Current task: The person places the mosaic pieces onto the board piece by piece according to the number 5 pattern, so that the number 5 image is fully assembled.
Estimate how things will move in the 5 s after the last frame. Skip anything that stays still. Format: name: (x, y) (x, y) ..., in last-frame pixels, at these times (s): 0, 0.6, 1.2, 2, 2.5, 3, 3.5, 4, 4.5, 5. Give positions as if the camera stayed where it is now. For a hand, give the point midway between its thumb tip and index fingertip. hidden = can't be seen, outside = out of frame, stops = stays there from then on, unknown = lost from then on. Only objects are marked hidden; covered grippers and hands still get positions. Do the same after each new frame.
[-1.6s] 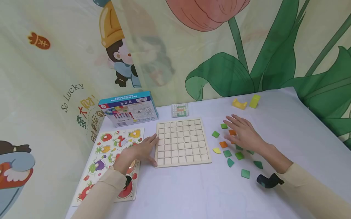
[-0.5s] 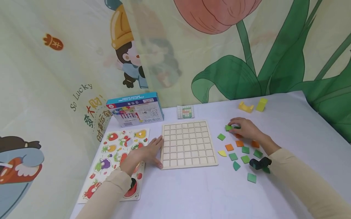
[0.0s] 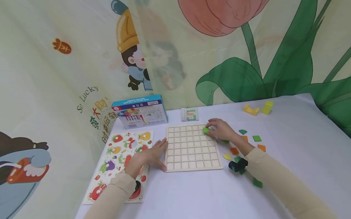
light green square tile: (225, 141) (225, 141) (225, 141) (225, 140) (202, 132) (195, 132) stops
light green square tile: (257, 139) (257, 139) (257, 139) (257, 139) (257, 139) (257, 139) (257, 139) (257, 139) (257, 139) (249, 130)
right hand: (206, 131) (202, 132) (221, 133) (224, 141) (202, 133) (194, 133) (197, 132) (236, 131) (254, 138) (247, 132)

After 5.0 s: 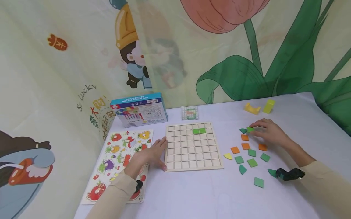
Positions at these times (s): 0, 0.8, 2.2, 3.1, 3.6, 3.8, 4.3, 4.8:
light green square tile: (250, 130) (189, 131) stops
dark green quarter-circle tile: (243, 131) (243, 131) (243, 129) (202, 125) (183, 132) stops
right hand: (248, 131) (188, 132) (244, 132) (202, 126) (182, 133) (182, 134) (187, 130) (225, 130)

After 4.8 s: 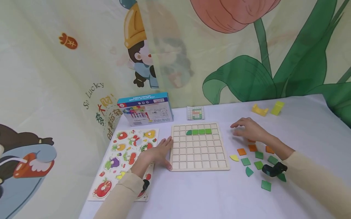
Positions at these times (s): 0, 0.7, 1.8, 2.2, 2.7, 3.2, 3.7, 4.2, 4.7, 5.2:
orange square tile: (251, 141) (252, 139) (206, 133) (190, 137) stops
orange square tile: (253, 148) (253, 148) (253, 148) (253, 148) (253, 148) (253, 148) (253, 148) (253, 147) (250, 144) (217, 140)
right hand: (231, 131) (251, 140) (206, 134) (189, 137) (188, 138) (208, 135) (246, 142) (250, 149) (247, 146) (215, 141)

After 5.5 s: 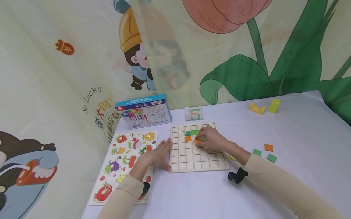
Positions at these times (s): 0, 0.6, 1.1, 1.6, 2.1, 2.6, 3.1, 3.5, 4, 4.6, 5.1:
orange square tile: (197, 142) (189, 144) stops
orange square tile: (240, 150) (240, 150) (240, 150) (240, 150) (240, 150) (240, 150) (229, 145) (201, 143) (195, 144) stops
right hand: (196, 143) (186, 145) (186, 146) (198, 142) (235, 146) (239, 152) (229, 146) (201, 145) (195, 145) (195, 145) (236, 140)

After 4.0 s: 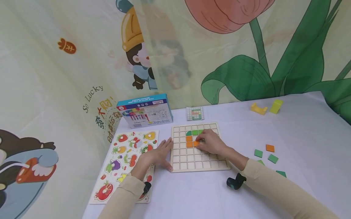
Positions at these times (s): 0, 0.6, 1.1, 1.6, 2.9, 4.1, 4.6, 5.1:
orange square tile: (270, 148) (270, 148) (270, 148) (270, 148) (252, 143) (203, 143) stops
right hand: (196, 145) (197, 145) (237, 140) (271, 150) (252, 144) (203, 144) (219, 147) (233, 160)

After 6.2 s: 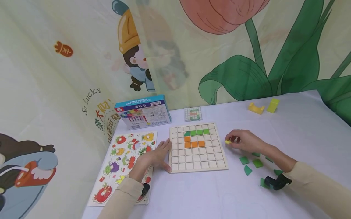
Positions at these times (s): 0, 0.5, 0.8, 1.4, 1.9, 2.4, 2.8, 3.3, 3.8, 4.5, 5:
yellow quarter-circle tile: (228, 142) (223, 138) (222, 138) (213, 137) (209, 142) stops
medium green square tile: (256, 154) (256, 154) (256, 154) (256, 154) (256, 154) (256, 154) (256, 154) (256, 154) (256, 154) (257, 151) (235, 145)
right hand: (228, 144) (220, 141) (219, 140) (211, 139) (208, 142) (208, 144) (208, 144) (225, 138) (255, 149) (257, 153) (236, 146)

